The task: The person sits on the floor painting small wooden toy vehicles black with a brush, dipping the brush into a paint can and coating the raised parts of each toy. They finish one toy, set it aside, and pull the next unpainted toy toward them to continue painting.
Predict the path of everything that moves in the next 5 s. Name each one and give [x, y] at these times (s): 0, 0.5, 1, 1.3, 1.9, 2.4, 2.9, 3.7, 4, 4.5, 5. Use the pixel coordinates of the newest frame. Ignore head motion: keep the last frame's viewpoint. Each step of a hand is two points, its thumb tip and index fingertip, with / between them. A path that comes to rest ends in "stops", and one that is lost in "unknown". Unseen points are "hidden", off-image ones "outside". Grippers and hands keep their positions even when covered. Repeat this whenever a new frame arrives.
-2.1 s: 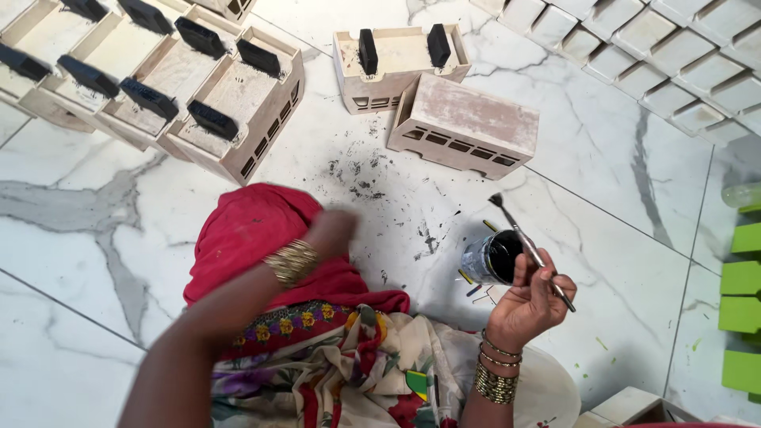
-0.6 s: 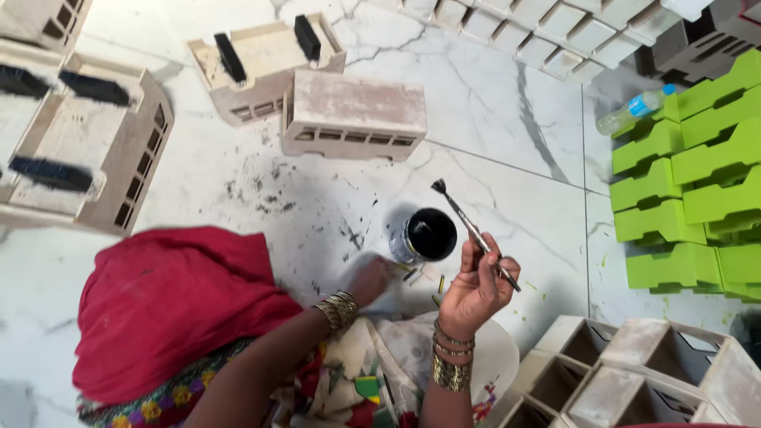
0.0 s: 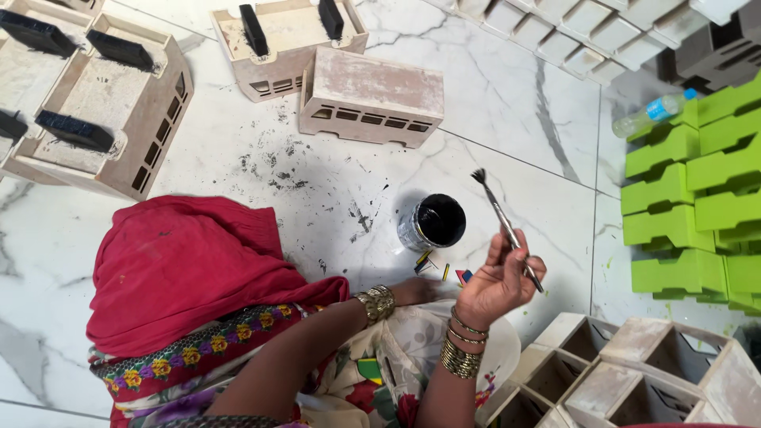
thin paintbrush: [508, 229] [507, 229] [496, 227] [490, 223] [475, 224] [470, 220] [477, 211] [356, 182] [336, 208] [336, 215] [481, 224]
wooden toy bus: [372, 99] [372, 99] [376, 102] [371, 137] [367, 141] [346, 162] [313, 195] [320, 192] stops
left hand: [452, 297]/[445, 294] [382, 242]/[392, 241] [385, 122]/[368, 50] [363, 163]/[366, 123] [373, 144]/[366, 94] [342, 171]/[337, 150] [309, 210]/[304, 204] [274, 163]/[292, 157] [278, 163]/[296, 169] [278, 164]/[300, 177] [254, 166]/[273, 159]
right hand: [523, 256]/[527, 259] [522, 250]/[526, 253] [513, 244]/[516, 248] [505, 240]/[507, 245] [489, 238]/[497, 243] [487, 239]/[491, 241] [493, 229]/[501, 232] [357, 185]/[364, 187] [339, 211]/[340, 213] [341, 223]/[342, 225] [486, 222]/[492, 223]

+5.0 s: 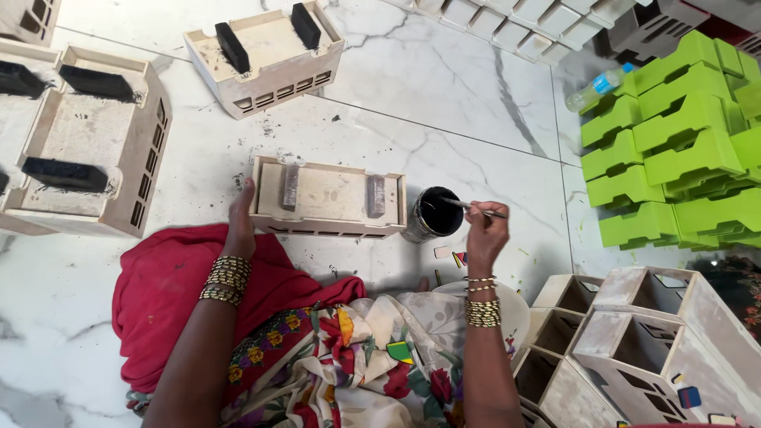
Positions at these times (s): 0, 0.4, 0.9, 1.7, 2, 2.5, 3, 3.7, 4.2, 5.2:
thin paintbrush: [471, 208] [449, 211] [469, 214] [472, 219] [468, 219] [474, 224] [480, 229] [362, 179] [343, 171] [340, 180]
left hand: [248, 184]/[262, 174] [246, 190]/[249, 176] [240, 185]/[249, 183] [258, 187]/[257, 181] [258, 187]/[263, 183] [261, 190]/[265, 184] [246, 185]/[260, 180] [257, 177]/[268, 174] stops
right hand: [475, 206]/[481, 205] [444, 207]/[446, 207] [478, 217]/[486, 217] [482, 219]/[490, 219] [480, 221]/[487, 220] [481, 226]/[488, 226] [491, 237]/[500, 237] [373, 184]/[380, 182] [349, 176]/[355, 176] [343, 187]/[346, 187]

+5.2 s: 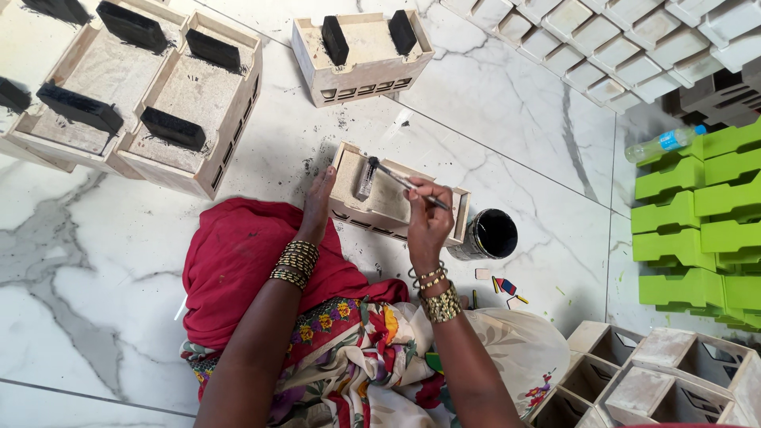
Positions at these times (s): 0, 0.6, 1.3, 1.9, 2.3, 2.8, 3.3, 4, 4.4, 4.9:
thin paintbrush: [411, 185] [412, 181] [410, 190] [417, 181] [414, 218] [409, 206] [416, 182] [407, 182] [412, 191] [410, 208]
right hand: [412, 192]/[416, 193] [416, 187]/[420, 188] [412, 197]/[414, 197] [420, 187]/[425, 188] [418, 226]/[420, 227] [414, 211]/[417, 213] [417, 188]/[417, 187] [412, 188]/[414, 189] [417, 197]/[422, 198] [414, 215]/[418, 216]

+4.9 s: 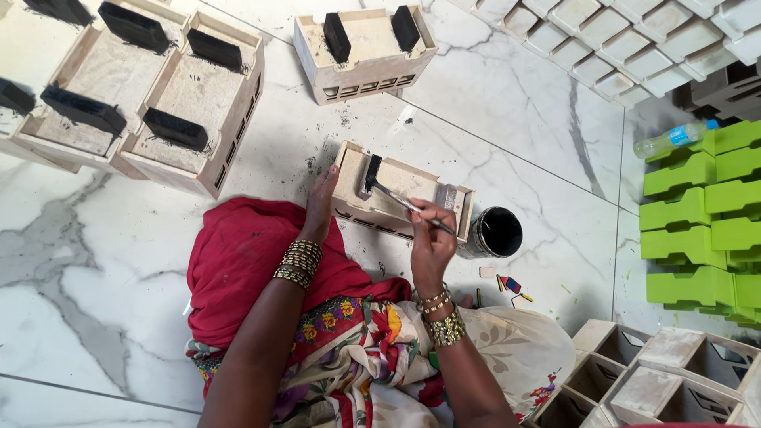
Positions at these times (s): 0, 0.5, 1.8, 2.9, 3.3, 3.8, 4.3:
thin paintbrush: [413, 207] [409, 201] [416, 216] [425, 189] [423, 213] [419, 221] [416, 224]
left hand: [334, 167]/[335, 166] [334, 164]/[336, 161] [334, 166]/[337, 166] [333, 167]/[336, 166] [333, 145]/[326, 134] [340, 154]/[344, 140] [337, 150]/[339, 141]
right hand: [416, 214]/[421, 215] [411, 207]/[415, 209] [422, 224]/[427, 225] [431, 198]/[435, 200] [429, 223]/[437, 224] [425, 229]/[434, 230] [422, 232]/[427, 234]

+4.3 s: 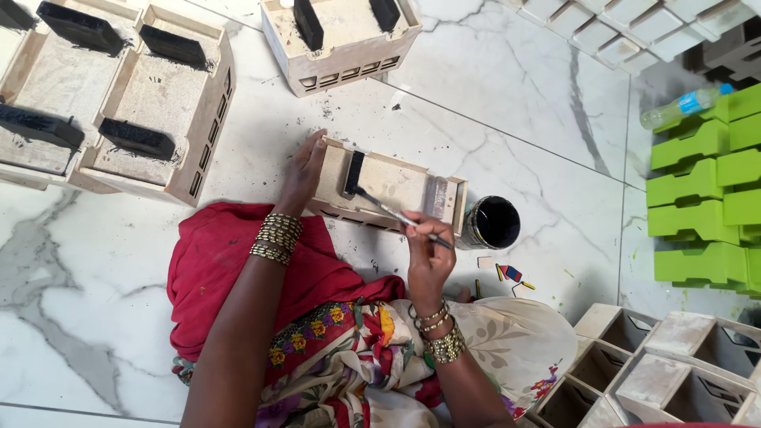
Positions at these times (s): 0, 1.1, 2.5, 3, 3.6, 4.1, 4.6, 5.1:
thin paintbrush: [404, 219] [417, 197] [427, 209] [392, 209] [388, 218] [390, 214] [388, 229] [394, 232]
left hand: [320, 142]/[322, 131] [313, 147]/[328, 151] [315, 145]/[323, 143] [303, 156]/[308, 154] [300, 155]/[298, 154] stops
right hand: [411, 227]/[417, 229] [425, 205]/[432, 207] [437, 216]/[446, 215] [402, 218]/[409, 218] [392, 225]/[400, 226] [394, 217]/[399, 220] [395, 238]/[402, 239] [401, 243]/[408, 244]

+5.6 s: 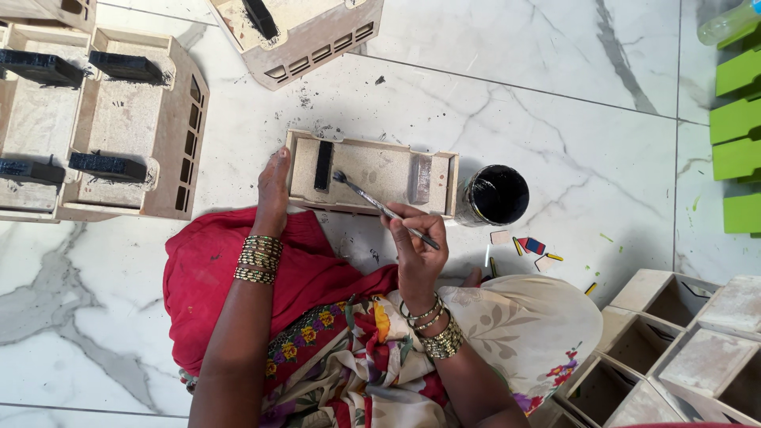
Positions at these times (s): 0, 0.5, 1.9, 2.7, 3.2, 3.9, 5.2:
thin paintbrush: [386, 210] [378, 196] [381, 203] [386, 175] [387, 188] [378, 207] [386, 174]
left hand: [283, 151]/[290, 148] [289, 144]/[309, 141] [288, 147]/[300, 143] [283, 147]/[291, 148] stops
right hand: [396, 222]/[405, 223] [379, 203]/[385, 205] [387, 208]/[394, 210] [394, 182]/[400, 183] [398, 191]/[406, 192] [385, 207]/[394, 207] [392, 176]/[400, 178]

